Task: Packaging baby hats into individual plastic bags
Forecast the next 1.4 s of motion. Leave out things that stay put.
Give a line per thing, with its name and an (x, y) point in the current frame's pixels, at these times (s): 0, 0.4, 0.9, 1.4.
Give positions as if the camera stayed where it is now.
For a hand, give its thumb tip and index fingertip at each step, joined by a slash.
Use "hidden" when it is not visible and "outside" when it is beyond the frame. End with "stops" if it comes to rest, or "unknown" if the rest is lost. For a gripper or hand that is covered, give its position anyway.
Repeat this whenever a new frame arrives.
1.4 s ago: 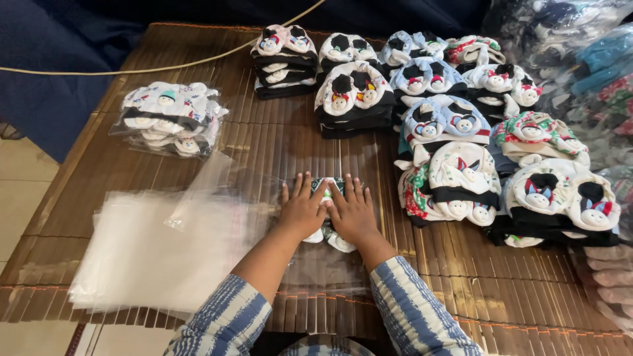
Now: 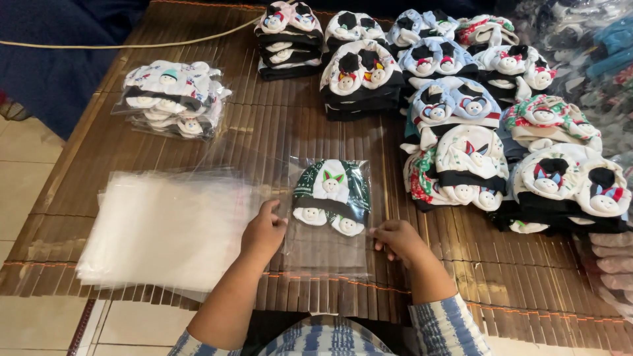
left hand: (284, 223)/(277, 205) (284, 224)/(279, 207) (288, 231)/(285, 227) (289, 231)/(283, 219)

